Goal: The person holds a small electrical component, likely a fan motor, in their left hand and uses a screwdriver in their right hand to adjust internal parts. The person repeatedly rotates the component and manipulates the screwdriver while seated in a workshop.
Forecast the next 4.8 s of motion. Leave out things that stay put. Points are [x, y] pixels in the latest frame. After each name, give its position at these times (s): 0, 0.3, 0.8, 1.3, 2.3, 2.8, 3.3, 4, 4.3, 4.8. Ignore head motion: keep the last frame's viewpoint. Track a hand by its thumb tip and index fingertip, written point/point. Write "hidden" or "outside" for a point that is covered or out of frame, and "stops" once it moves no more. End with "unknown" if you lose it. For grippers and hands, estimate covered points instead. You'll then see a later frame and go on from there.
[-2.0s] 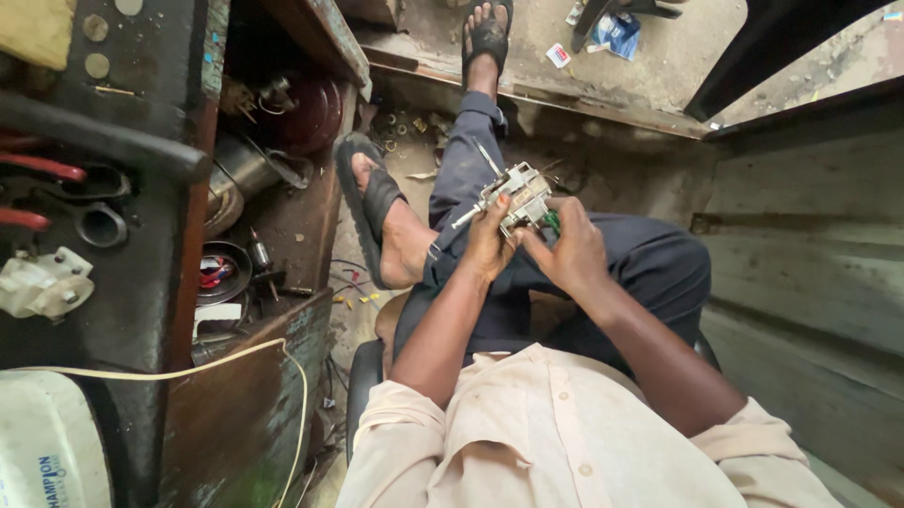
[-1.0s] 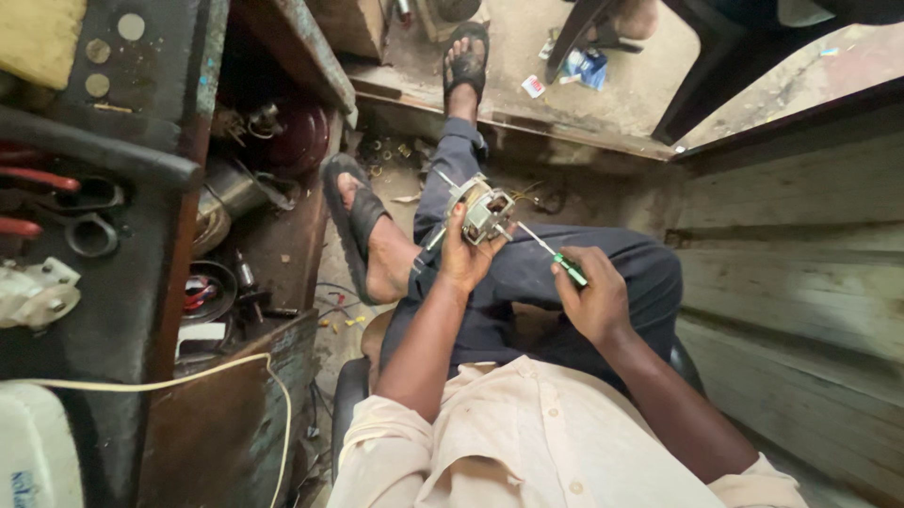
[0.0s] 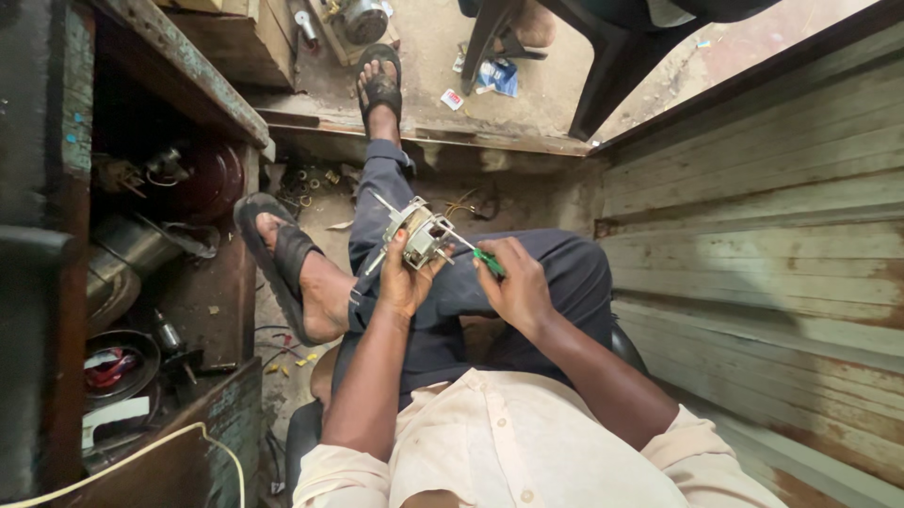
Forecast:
green-handled screwdriver: [479, 254] [480, 253] [481, 252] [480, 255] [482, 250] [474, 254] [475, 251] [790, 97] hidden hidden
right hand: [478, 261]/[482, 246] [479, 260]/[484, 245] [479, 260]/[484, 245] [480, 262]/[484, 248] [481, 256]/[485, 243] [478, 255]/[482, 245] [476, 256]/[481, 246] [626, 197]/[612, 194] [603, 204]/[590, 212] outside

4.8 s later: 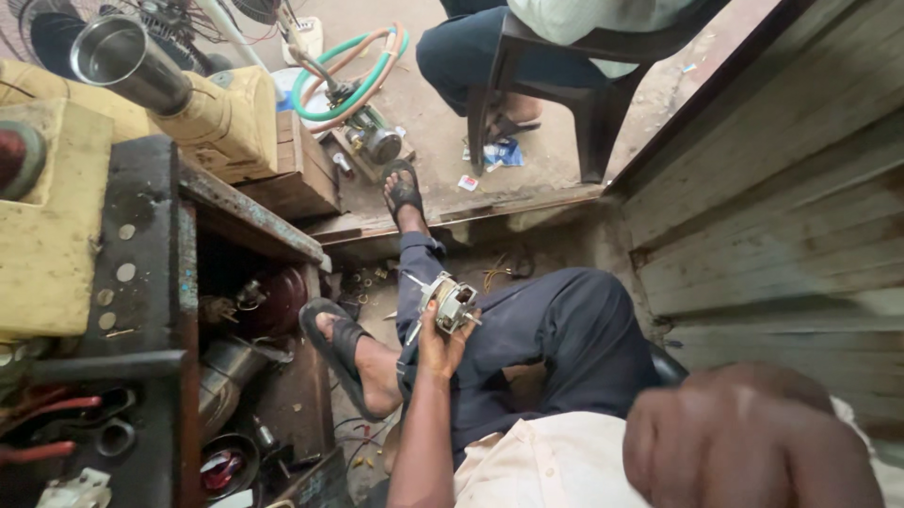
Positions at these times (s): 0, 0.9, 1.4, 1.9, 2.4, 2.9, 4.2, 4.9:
green-handled screwdriver: hidden hidden hidden [518, 322] [478, 309] [481, 300] [482, 306] [481, 299]
right hand: [826, 500]/[778, 503] [768, 486]/[728, 473] [736, 472]/[687, 444] [519, 337]/[512, 309] [480, 318]/[476, 297] [484, 312]/[479, 294] [487, 303]/[494, 290] [482, 300]/[494, 285]

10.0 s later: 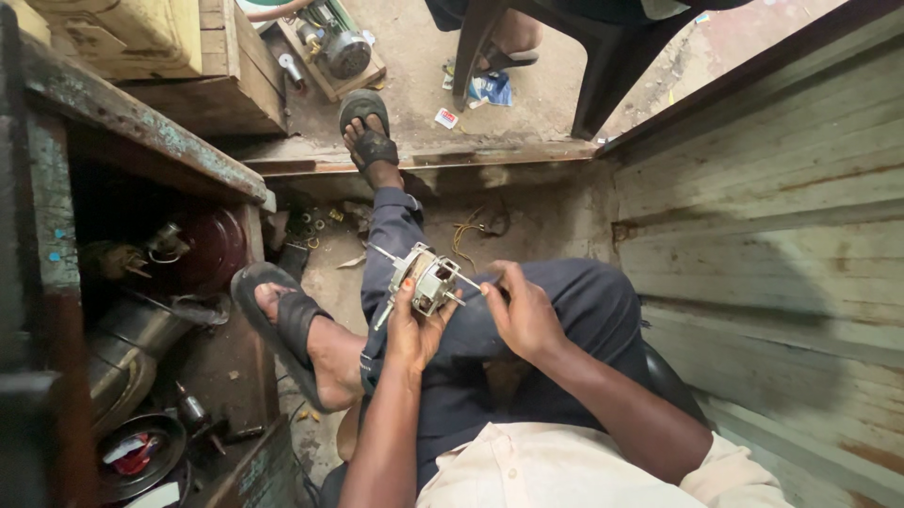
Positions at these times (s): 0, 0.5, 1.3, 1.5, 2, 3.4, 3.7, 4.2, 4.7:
right hand: [484, 288]/[494, 266] [477, 297]/[493, 265] [478, 293]/[488, 278] [477, 289]/[487, 280] [476, 291]/[491, 269] [474, 296]/[483, 285] [479, 288]/[492, 269] [479, 289]/[491, 272] [471, 291]/[479, 290]

